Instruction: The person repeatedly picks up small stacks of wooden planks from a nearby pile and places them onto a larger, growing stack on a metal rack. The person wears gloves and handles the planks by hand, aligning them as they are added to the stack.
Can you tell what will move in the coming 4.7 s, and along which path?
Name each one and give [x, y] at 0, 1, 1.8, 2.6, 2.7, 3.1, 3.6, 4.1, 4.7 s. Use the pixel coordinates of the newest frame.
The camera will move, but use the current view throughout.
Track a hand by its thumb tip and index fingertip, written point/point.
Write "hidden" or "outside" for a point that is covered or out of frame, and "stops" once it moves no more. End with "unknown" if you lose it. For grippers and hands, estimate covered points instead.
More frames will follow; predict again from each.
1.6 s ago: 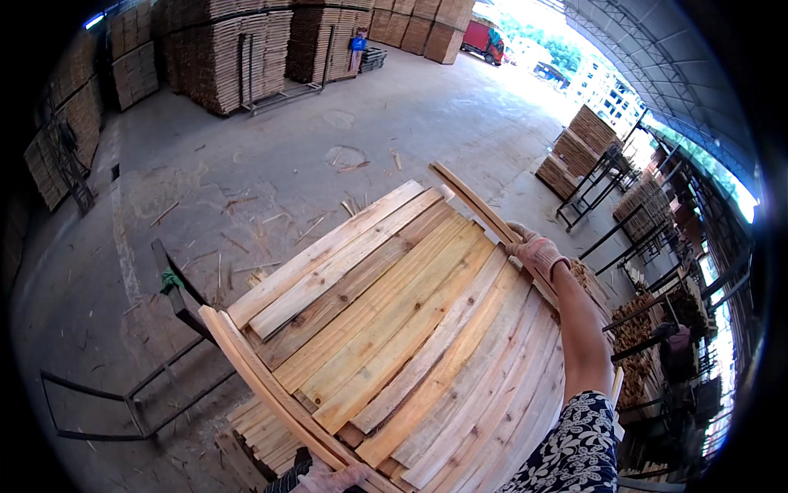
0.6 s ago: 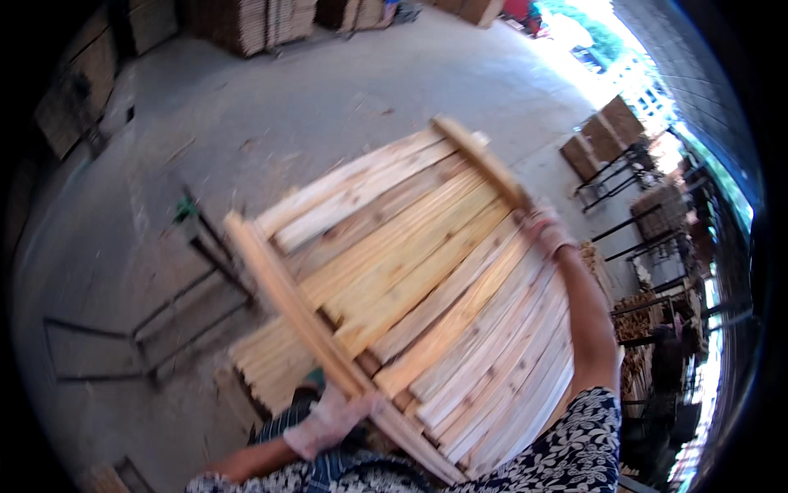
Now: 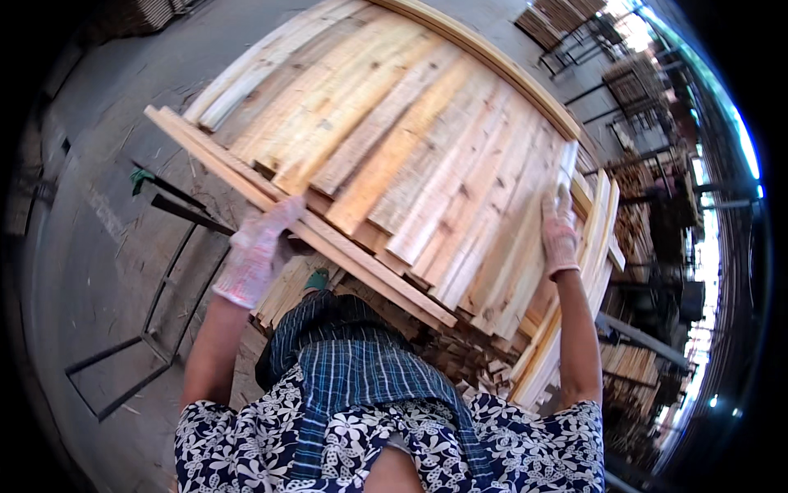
pinkish wooden spacer strips: [289, 216] [316, 211] [310, 244] [356, 143] [352, 140] [380, 152] [396, 161] stops
small bundle of long pale planks: [589, 277] [589, 277] [589, 277] [589, 277] [589, 277] [589, 277] [561, 299] [553, 294] [413, 97]
left hand: [290, 203]/[297, 195] [321, 195]/[320, 199] [318, 233]/[315, 231] [377, 224]/[371, 197] [390, 205]/[403, 161] [328, 151]/[369, 118] [516, 311]/[561, 261] [587, 270]/[575, 221] [419, 74]/[423, 29]
right hand: [537, 206]/[556, 187] [542, 199]/[547, 180] [540, 197]/[553, 185] [456, 248]/[450, 196] [453, 239]/[446, 195] [445, 217]/[433, 183] [578, 302]/[591, 293] [574, 279]/[570, 268] [420, 164]/[428, 131]

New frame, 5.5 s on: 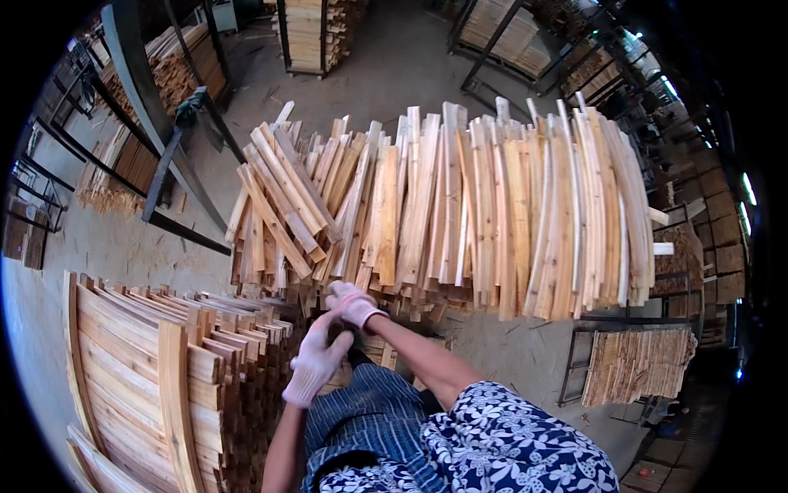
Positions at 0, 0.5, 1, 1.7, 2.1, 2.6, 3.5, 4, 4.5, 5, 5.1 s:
bundle of mixed wooden planks: [286, 197] [286, 197] [273, 214] [288, 215] [291, 210] [309, 246] [329, 290] [370, 255] [119, 298] [128, 416] [130, 419]
left hand: [347, 335]/[338, 312] [276, 252]/[258, 264] [251, 242]/[232, 258] [277, 241]/[272, 259] [283, 241]/[269, 250] [316, 281]/[306, 287] [357, 331]/[323, 323] [390, 333]/[355, 289] [207, 473]/[138, 397] [138, 444]/[117, 451] [143, 452]/[123, 454]
right hand: [327, 300]/[329, 293] [318, 217]/[329, 200] [291, 240]/[318, 233] [306, 237]/[329, 236] [301, 244]/[326, 231] [335, 272]/[345, 262] [362, 307]/[358, 303] [420, 302]/[406, 296] [152, 329]/[151, 272] [103, 367]/[101, 352] [102, 365]/[94, 329]

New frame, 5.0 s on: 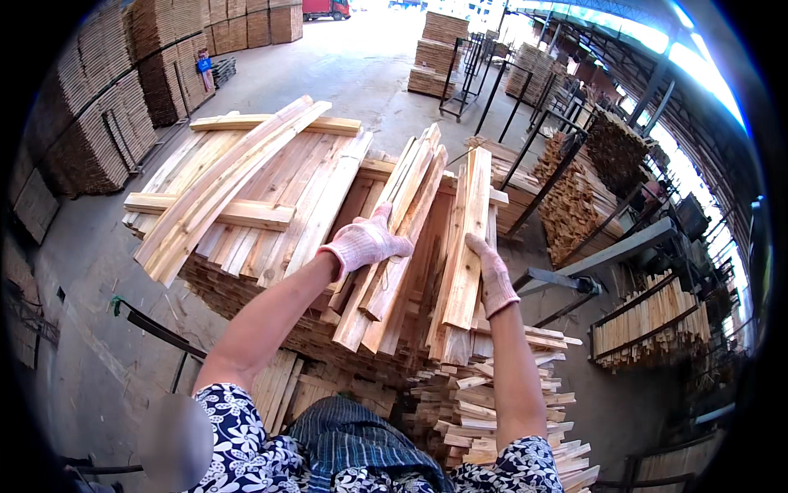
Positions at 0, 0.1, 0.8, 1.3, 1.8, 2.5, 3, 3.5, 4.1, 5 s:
bundle of mixed wooden planks: [406, 234] [399, 232] [299, 211] [210, 202] [265, 208] [402, 236] [415, 236] [419, 235] [401, 243] [417, 239]
yellow knotty plank: [470, 234] [465, 235] [457, 225] [357, 218] [341, 205] stops
pale thin plank: hidden hidden hidden hidden hidden [475, 237] [261, 145] [220, 169] stops
orange-tan plank: hidden hidden hidden hidden hidden hidden hidden hidden [373, 215] [376, 231]
left hand: [409, 251]/[377, 203] [399, 250]/[372, 209] [273, 204]/[302, 200] [176, 204]/[201, 181] [234, 209]/[264, 187] [422, 256]/[413, 215] [269, 182]/[252, 153] [309, 227]/[312, 198] [400, 213]/[374, 183] [392, 217]/[380, 188]
right hand: [468, 237]/[466, 229] [467, 235]/[479, 224] [459, 242]/[482, 203] [356, 216]/[384, 213] [405, 205]/[417, 189] [464, 191]/[475, 174] [417, 225]/[439, 212] [419, 231]/[451, 202] [442, 250]/[432, 230] [429, 202]/[451, 205]

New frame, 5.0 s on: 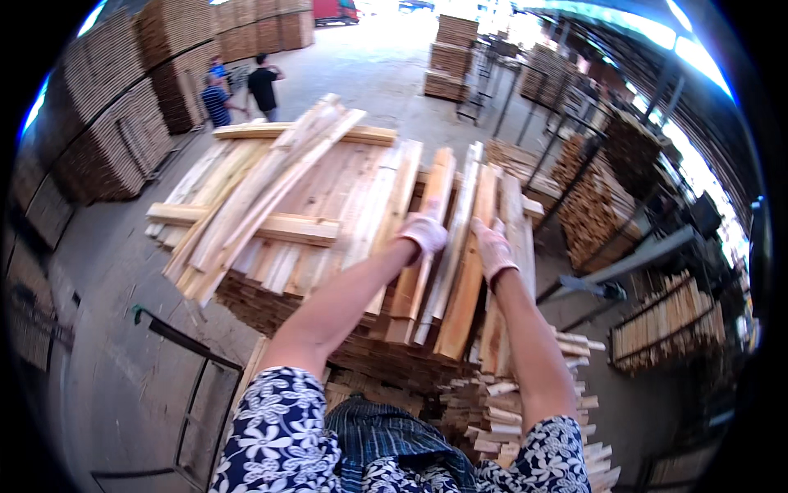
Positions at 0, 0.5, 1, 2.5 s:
bundle of mixed wooden planks: [462, 253] [469, 248] [469, 254] [517, 272]
orange-tan plank: [422, 244] [411, 230] stops
left hand: [438, 231]/[424, 200] [424, 218]/[423, 195] [476, 236]/[445, 217] [487, 295]/[489, 285]
right hand: [476, 217]/[494, 219] [475, 218]/[499, 218] [486, 218]/[500, 222] [516, 256]/[533, 230]

